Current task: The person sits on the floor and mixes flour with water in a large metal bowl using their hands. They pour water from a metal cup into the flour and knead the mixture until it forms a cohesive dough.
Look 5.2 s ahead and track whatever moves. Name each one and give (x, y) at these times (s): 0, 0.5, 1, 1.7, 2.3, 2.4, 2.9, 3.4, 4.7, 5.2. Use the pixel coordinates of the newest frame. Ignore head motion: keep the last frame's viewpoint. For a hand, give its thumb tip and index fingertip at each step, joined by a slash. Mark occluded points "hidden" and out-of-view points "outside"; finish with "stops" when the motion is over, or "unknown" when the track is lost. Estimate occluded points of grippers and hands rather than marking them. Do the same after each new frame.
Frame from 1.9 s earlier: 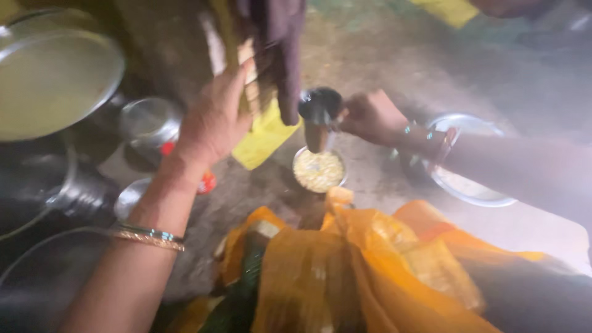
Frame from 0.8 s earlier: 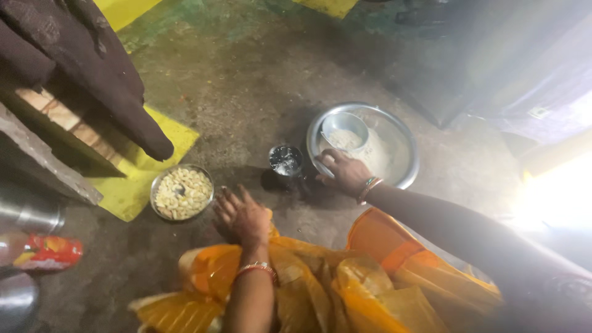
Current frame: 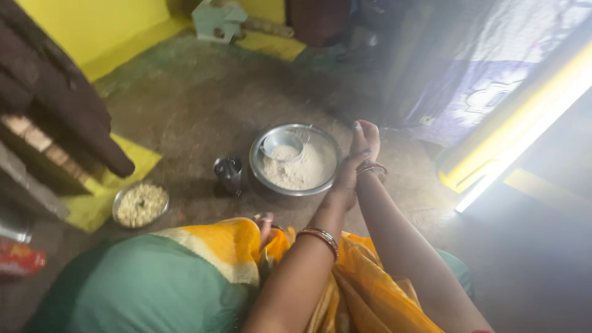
large steel bowl of flour: (296, 159) (296, 159) (296, 159) (297, 146) (315, 170) (331, 172) (332, 170) (331, 169) (331, 191) (331, 191)
small metal bowl with two handles: (282, 146) (282, 146) (282, 146) (282, 146) (282, 146) (282, 146) (282, 146) (282, 146) (334, 174) (332, 170)
left hand: (365, 150)/(370, 148) (405, 193)/(422, 202) (361, 155)/(387, 163) (305, 180)/(279, 183) (294, 194)/(283, 195) (307, 208)/(301, 208) (306, 255)/(302, 247) (309, 256)/(306, 250) (312, 244)/(304, 242) (333, 260)/(324, 262)
right hand: (354, 126)/(357, 123) (406, 109)/(402, 110) (286, 60)/(298, 43) (337, 185)/(344, 172) (328, 205)/(327, 183) (328, 211)/(324, 199) (329, 213)/(326, 208) (326, 211)/(323, 207) (354, 180)/(357, 183) (347, 179)/(346, 184)

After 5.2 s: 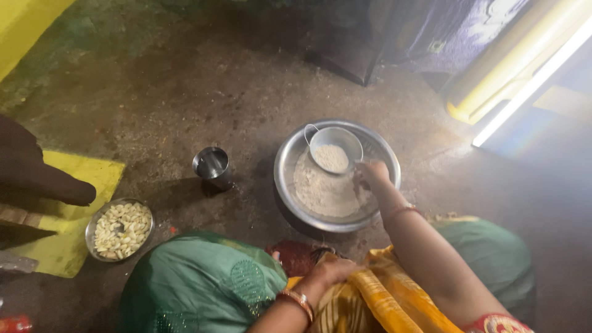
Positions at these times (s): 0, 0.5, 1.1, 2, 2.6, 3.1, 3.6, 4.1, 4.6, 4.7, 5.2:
large steel bowl of flour: (337, 175) (333, 175) (334, 185) (333, 188) (330, 188) (323, 195) (332, 189) stops
small metal bowl with two handles: (336, 150) (353, 146) (339, 169) (344, 175) (345, 171) (355, 167) (344, 173) (334, 173) (395, 143) (421, 149) (413, 172)
left hand: (362, 276)/(351, 276) (290, 190)/(280, 178) (286, 206)/(280, 197) (288, 191)/(279, 191) (291, 189)/(263, 178) (283, 190)/(260, 176) (307, 165)/(304, 160) (288, 162)/(316, 154) (293, 170)/(289, 162) (289, 178)/(277, 169) (282, 192)/(274, 190)
right hand: (356, 162)/(356, 167) (371, 165)/(377, 157) (362, 182)/(368, 174) (364, 187)/(371, 180) (371, 179)/(380, 165) (375, 181)/(385, 172) (361, 191)/(359, 183) (361, 183)/(367, 164) (411, 167)/(421, 154) (428, 175)/(436, 166) (399, 161)/(422, 154)

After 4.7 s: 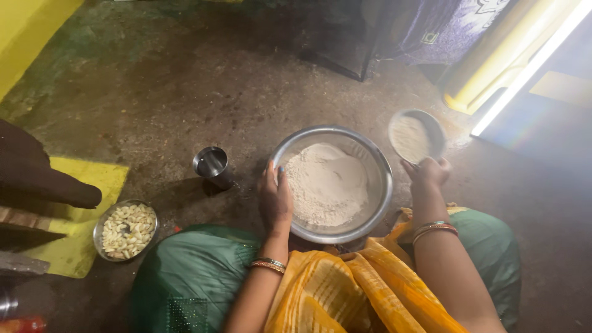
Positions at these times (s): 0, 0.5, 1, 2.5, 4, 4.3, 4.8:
steel cup: (214, 166) (214, 166) (214, 166) (214, 166) (215, 168) (215, 161) (241, 141)
small metal bowl with two handles: (416, 137) (406, 161) stops
left hand: (285, 171)/(274, 163) (280, 185)/(272, 183) (283, 185)/(271, 185) (272, 182)/(260, 175) (242, 174)/(201, 187) (237, 164)/(208, 170) (263, 153)/(224, 144)
right hand: (424, 163)/(431, 153) (394, 150)/(417, 142) (314, 195)/(321, 174) (363, 165)/(360, 156) (326, 205)/(324, 172) (334, 205)/(339, 170) (325, 200)/(314, 191)

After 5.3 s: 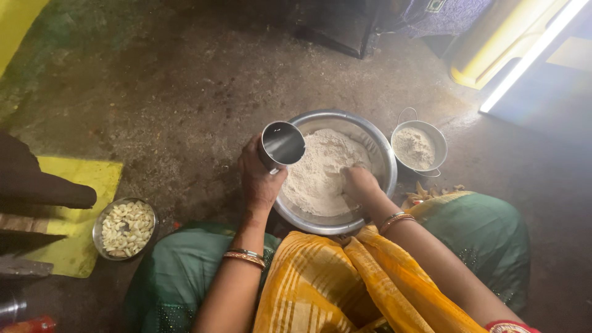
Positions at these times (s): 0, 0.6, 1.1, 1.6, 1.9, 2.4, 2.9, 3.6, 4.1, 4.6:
steel cup: (280, 146) (282, 148) (280, 147) (222, 150) (215, 155) (222, 164) stops
left hand: (284, 165)/(258, 134) (279, 162)/(259, 136) (274, 160)/(257, 135) (248, 157)/(205, 158) (241, 160)/(208, 163) (257, 169)/(261, 172) (274, 167)/(271, 171) stops
right hand: (347, 183)/(342, 175) (348, 184)/(346, 168) (348, 188)/(349, 163) (326, 193)/(320, 157) (326, 187)/(314, 170) (329, 173)/(335, 148) (336, 170)/(333, 151) (328, 157)/(338, 157) (329, 171)/(322, 167) (332, 209)/(338, 168)

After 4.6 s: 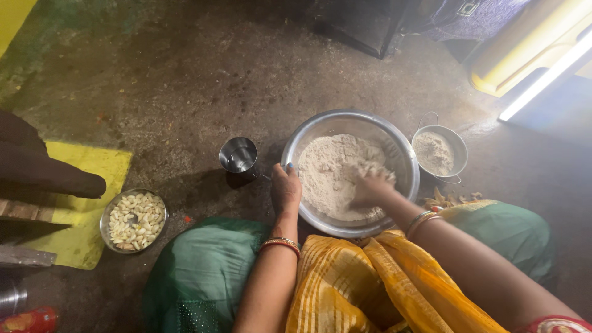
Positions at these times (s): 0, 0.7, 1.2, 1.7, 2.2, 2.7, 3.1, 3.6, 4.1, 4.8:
right hand: (348, 211)/(355, 170) (346, 159)/(346, 144) (343, 186)/(322, 173) (345, 156)/(360, 166) (355, 192)/(340, 171) (350, 168)/(353, 160) (338, 195)/(318, 180) (342, 161)/(358, 175) (358, 196)/(340, 175) (367, 164)/(366, 151)

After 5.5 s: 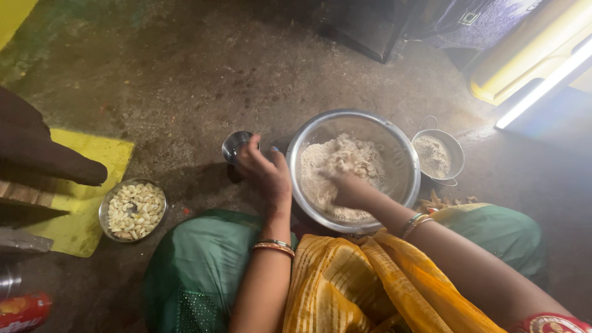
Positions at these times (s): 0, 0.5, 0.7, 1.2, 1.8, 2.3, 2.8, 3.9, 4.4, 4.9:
steel cup: (238, 149) (238, 149) (238, 147) (243, 146) (315, 148) (320, 153) (317, 151) (237, 158) stops
left hand: (277, 151)/(255, 139) (268, 155)/(215, 160) (266, 154)/(212, 158) (265, 153)/(222, 148) (311, 162)/(296, 130) (310, 154)/(311, 136) (309, 155)/(310, 135) (273, 171)/(254, 178) (293, 163)/(285, 162) (292, 159)/(287, 159)
right hand: (332, 199)/(316, 174) (337, 172)/(327, 158) (321, 181)/(316, 155) (326, 186)/(320, 170) (344, 188)/(341, 168) (356, 175)/(354, 151) (355, 201)/(351, 175) (347, 192)/(343, 171) (309, 186)/(304, 166) (337, 173)/(316, 160)

